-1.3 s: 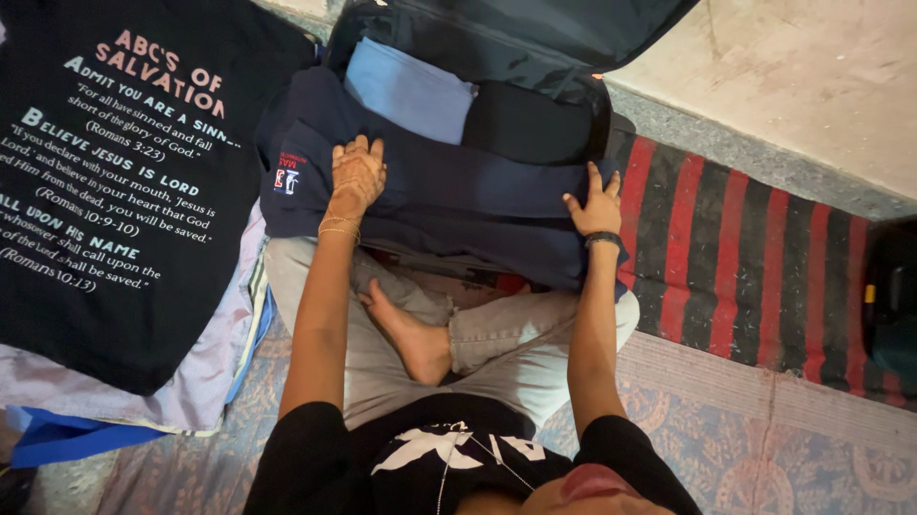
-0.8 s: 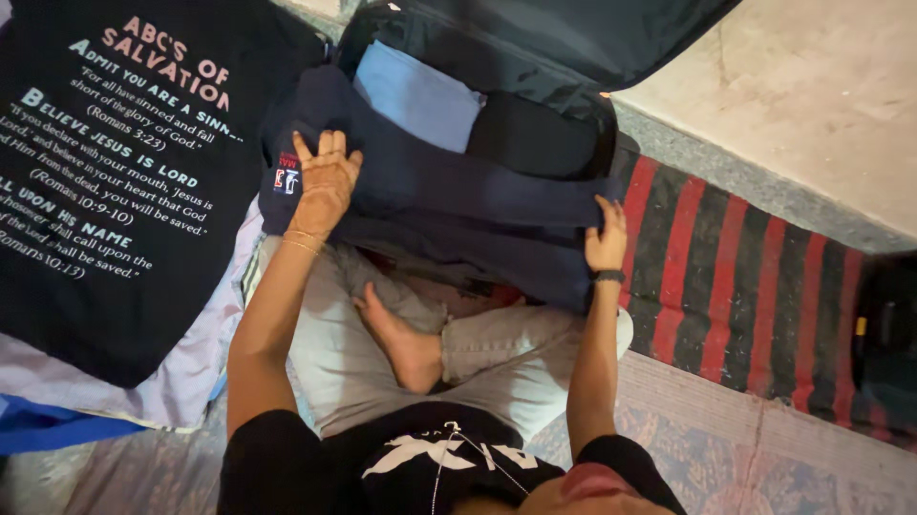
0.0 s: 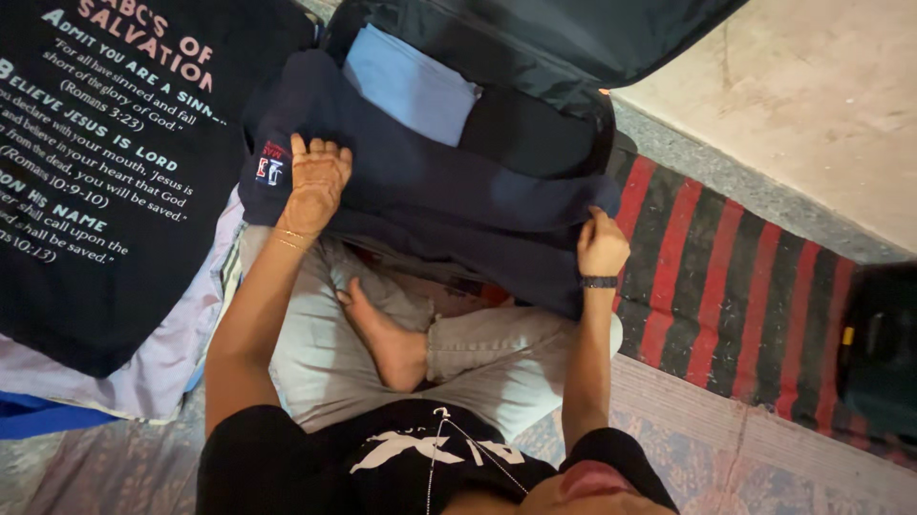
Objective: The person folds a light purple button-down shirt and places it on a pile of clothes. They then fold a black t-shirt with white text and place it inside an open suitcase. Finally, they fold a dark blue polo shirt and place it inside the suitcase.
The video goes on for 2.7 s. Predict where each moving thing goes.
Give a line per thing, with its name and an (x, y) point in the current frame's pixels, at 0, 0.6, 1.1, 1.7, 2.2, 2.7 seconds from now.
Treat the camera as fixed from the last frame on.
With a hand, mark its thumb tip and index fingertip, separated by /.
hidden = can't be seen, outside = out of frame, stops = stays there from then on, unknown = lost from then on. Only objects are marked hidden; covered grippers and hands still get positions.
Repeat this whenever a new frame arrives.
dark blue polo shirt: (433, 203) (443, 208) (443, 191) (437, 183) (436, 187) (432, 189)
left hand: (338, 165)/(339, 160) (298, 153)/(300, 125) (311, 10)/outside outside (354, 23)/(339, 0) outside
right hand: (593, 219)/(592, 208) (614, 219)/(614, 214) (626, 160)/(639, 151) (584, 158)/(632, 131) (579, 163)/(612, 138) (575, 165)/(607, 139)

